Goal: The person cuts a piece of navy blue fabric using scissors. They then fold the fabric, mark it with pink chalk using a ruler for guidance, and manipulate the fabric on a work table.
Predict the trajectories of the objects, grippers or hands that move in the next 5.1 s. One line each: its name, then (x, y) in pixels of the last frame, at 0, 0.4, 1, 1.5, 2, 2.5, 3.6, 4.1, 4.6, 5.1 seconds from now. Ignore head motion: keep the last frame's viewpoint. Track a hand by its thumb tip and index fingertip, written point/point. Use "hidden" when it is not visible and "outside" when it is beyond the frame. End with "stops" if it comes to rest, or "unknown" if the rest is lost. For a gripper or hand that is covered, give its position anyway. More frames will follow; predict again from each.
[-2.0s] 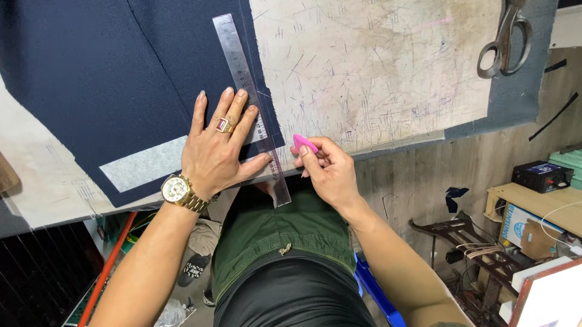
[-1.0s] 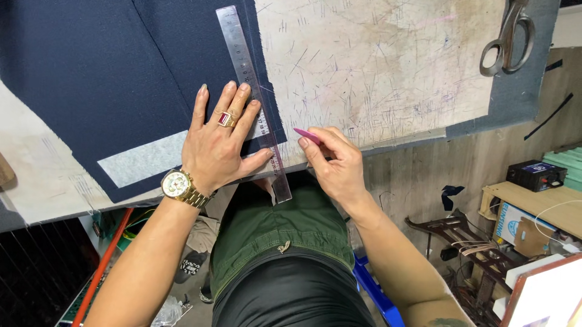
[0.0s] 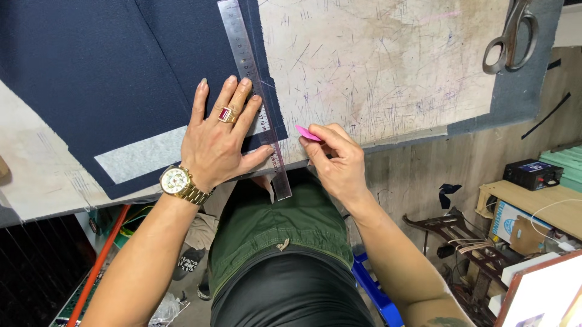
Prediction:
pink tailor's chalk: (308, 134) (304, 137) (307, 142) (281, 87) (269, 74) (275, 101) (284, 142) (303, 129) stops
right hand: (304, 141)/(307, 128) (304, 142)/(306, 130) (303, 152)/(306, 133) (282, 92)/(281, 85) (268, 78)/(267, 84) (274, 107)/(270, 108) (284, 148)/(282, 141) (303, 135)/(306, 125) (306, 133)/(308, 123) (306, 131)/(308, 123)

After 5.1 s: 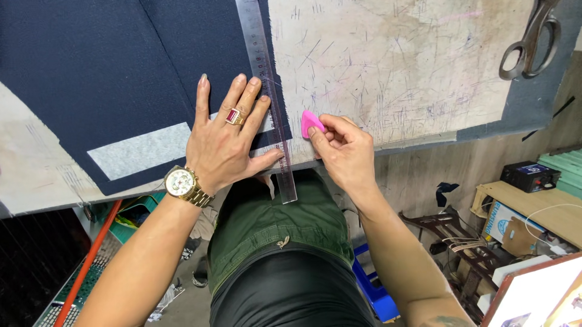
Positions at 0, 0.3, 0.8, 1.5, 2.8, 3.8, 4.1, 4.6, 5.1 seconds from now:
pink tailor's chalk: (312, 124) (311, 123) (311, 123) (310, 122) (292, 87) (289, 82) (280, 70) (286, 107) (300, 151)
right hand: (312, 131)/(314, 122) (312, 130)/(313, 122) (311, 130)/(313, 121) (310, 129)/(311, 120) (293, 92)/(293, 82) (290, 87)/(290, 80) (281, 75)/(278, 68) (287, 114)/(286, 108) (302, 158)/(300, 147)

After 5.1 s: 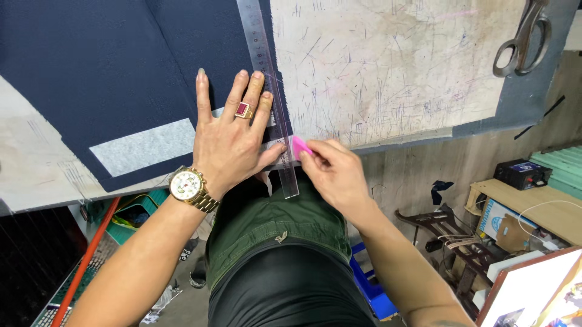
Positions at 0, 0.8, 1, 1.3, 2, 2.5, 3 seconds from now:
clear plastic ruler: (270, 94) (253, 42) (252, 40) (252, 37) (252, 37) (252, 37) (254, 47)
pink tailor's chalk: (301, 147) outside outside outside outside (273, 50) (277, 34)
left hand: (287, 142)/(269, 93) (266, 94)/(257, 34) (267, 91)/(256, 33) (265, 89)/(256, 30) (265, 89)/(256, 30) (266, 87)/(256, 28) (267, 96)/(257, 40)
right hand: (303, 153)/(301, 143) (282, 4)/(278, 3) outside outside outside (273, 53)/(270, 48) (277, 40)/(276, 37)

